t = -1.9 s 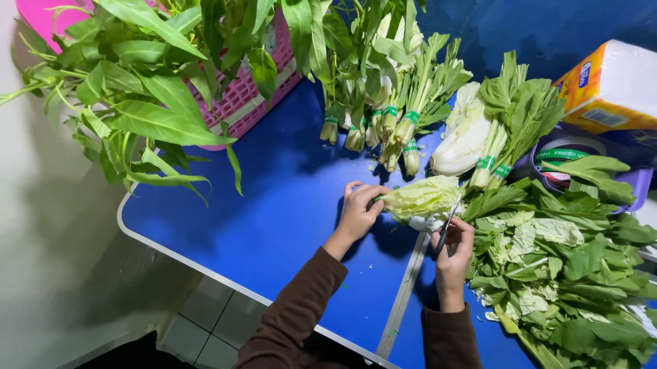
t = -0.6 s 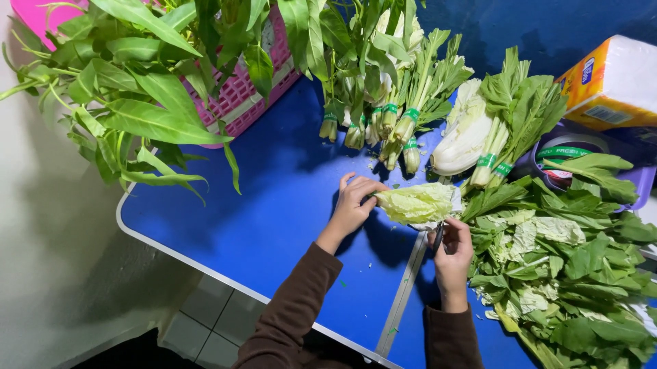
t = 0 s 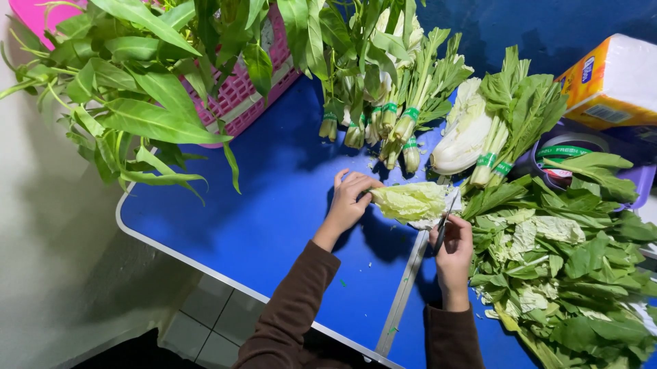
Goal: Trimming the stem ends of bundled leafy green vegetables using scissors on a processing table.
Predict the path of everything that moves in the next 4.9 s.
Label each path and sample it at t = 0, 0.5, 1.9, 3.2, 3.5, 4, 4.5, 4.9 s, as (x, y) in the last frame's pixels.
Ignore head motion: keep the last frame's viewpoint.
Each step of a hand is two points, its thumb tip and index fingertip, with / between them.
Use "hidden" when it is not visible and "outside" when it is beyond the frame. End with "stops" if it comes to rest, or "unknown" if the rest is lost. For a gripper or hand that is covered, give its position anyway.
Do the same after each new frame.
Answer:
small banded napa cabbage bundle: (408, 201) (404, 203) (391, 209) (384, 168) (375, 156) (391, 179) (395, 184) (394, 184)
black-handled scissors: (443, 224) (441, 224) (441, 219) (460, 227) (446, 223) (427, 225) (435, 226) (425, 225)
left hand: (372, 195)/(382, 187) (372, 194)/(381, 188) (361, 188)/(370, 191) (356, 180)/(361, 166) (362, 178)/(367, 165) (393, 206)/(392, 190) (401, 218)/(393, 183) (401, 218)/(390, 185)
right hand: (431, 229)/(447, 214) (425, 231)/(445, 215) (441, 233)/(442, 217) (454, 231)/(474, 207) (428, 229)/(452, 204) (417, 236)/(445, 205) (420, 236)/(450, 210) (416, 235)/(436, 212)

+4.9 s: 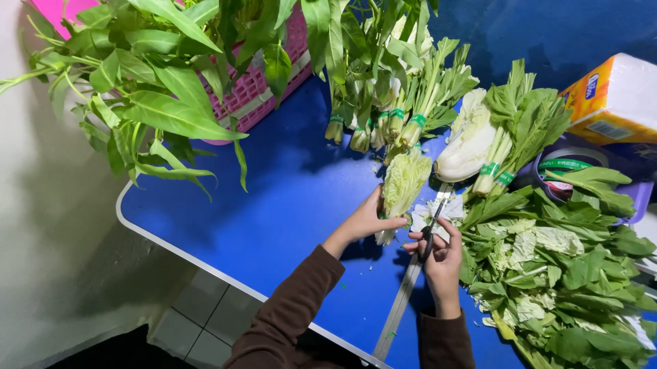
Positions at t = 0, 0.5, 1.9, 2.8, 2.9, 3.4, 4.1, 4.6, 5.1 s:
small banded napa cabbage bundle: (401, 189) (409, 192) (414, 203) (414, 205) (416, 205) (419, 210) (419, 213) (417, 205) (424, 208)
black-handled scissors: (430, 231) (428, 226) (436, 229) (436, 233) (436, 233) (446, 229) (444, 235) (456, 232) (451, 229)
left hand: (408, 223)/(397, 189) (411, 227)/(396, 199) (407, 233)/(396, 208) (408, 233)/(398, 205) (410, 235)/(401, 208) (409, 240)/(402, 214) (405, 244)/(403, 216) (405, 235)/(400, 208) (407, 237)/(402, 214)
right hand: (420, 240)/(441, 218) (417, 243)/(446, 220) (426, 236)/(446, 219) (429, 238)/(440, 218) (430, 238)/(440, 220) (440, 234)/(448, 219) (440, 236)/(445, 222) (449, 235)/(454, 222) (440, 238)/(446, 225)

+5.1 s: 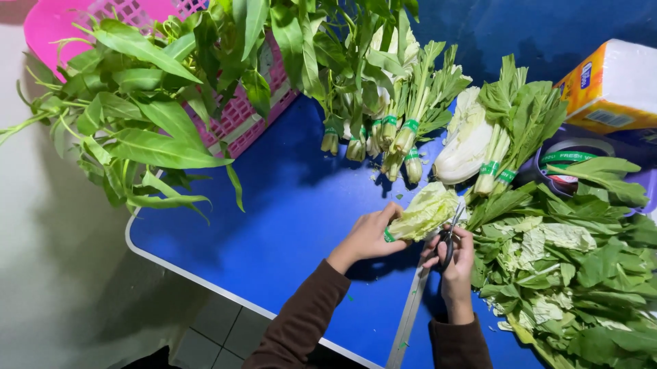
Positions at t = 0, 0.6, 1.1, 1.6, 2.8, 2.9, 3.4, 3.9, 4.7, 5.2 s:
small banded napa cabbage bundle: (421, 214) (428, 218) (431, 217) (428, 215) (414, 210) stops
left hand: (405, 244)/(399, 221) (413, 250)/(407, 220) (413, 244)/(409, 220) (409, 239)/(406, 217) (381, 218)/(395, 202) (380, 216)/(395, 200) stops
right hand: (440, 243)/(446, 230) (444, 239)/(453, 226) (445, 242)/(453, 229) (443, 241)/(451, 229) (436, 241)/(456, 224) (437, 242)/(458, 223) (433, 242)/(457, 220) (429, 243)/(454, 221) stops

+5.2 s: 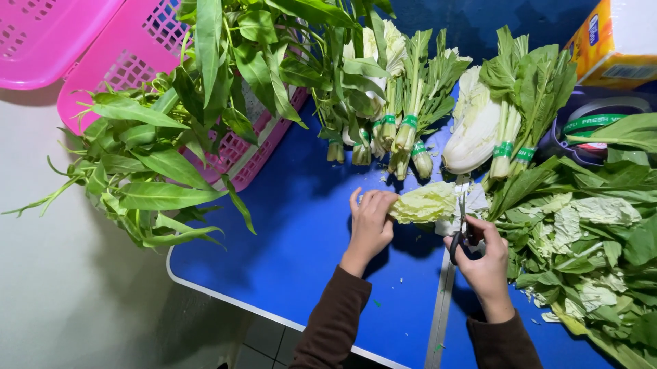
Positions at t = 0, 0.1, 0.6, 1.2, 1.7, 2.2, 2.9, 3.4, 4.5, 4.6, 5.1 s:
black-handled scissors: (461, 228) (458, 228) (460, 227) (447, 234) (454, 228) (450, 229) (456, 230) stops
right hand: (444, 240)/(467, 218) (441, 240)/(465, 218) (445, 237)/(463, 221) (432, 246)/(455, 220) (440, 243)/(458, 223) (434, 246)/(456, 220) (440, 241)/(462, 218) (444, 240)/(457, 220) (459, 242)/(455, 222) (460, 241)/(457, 222) (463, 239)/(459, 220)

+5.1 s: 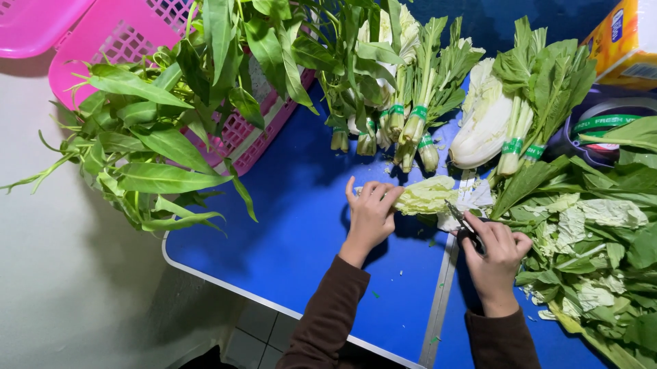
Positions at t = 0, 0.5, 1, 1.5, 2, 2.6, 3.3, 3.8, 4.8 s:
right hand: (468, 234)/(466, 214) (468, 232)/(462, 214) (459, 236)/(462, 213) (458, 236)/(465, 213) (450, 238)/(467, 212) (443, 241)/(468, 212) (449, 236)/(462, 216) stops

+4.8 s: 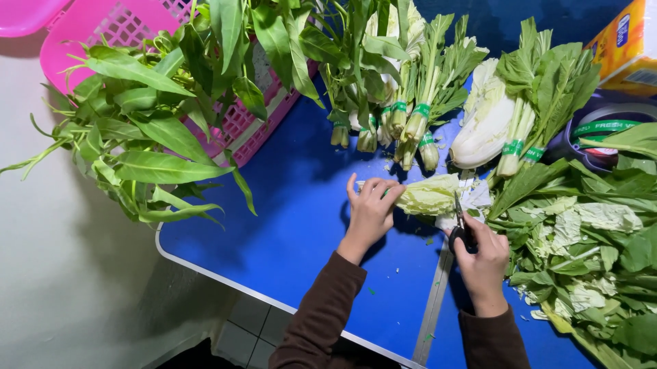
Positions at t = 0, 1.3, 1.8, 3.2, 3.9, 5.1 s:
right hand: (453, 235)/(463, 218) (439, 239)/(465, 214) (445, 238)/(458, 218) (435, 238)/(462, 214) (444, 236)/(461, 219) (447, 233)/(476, 213)

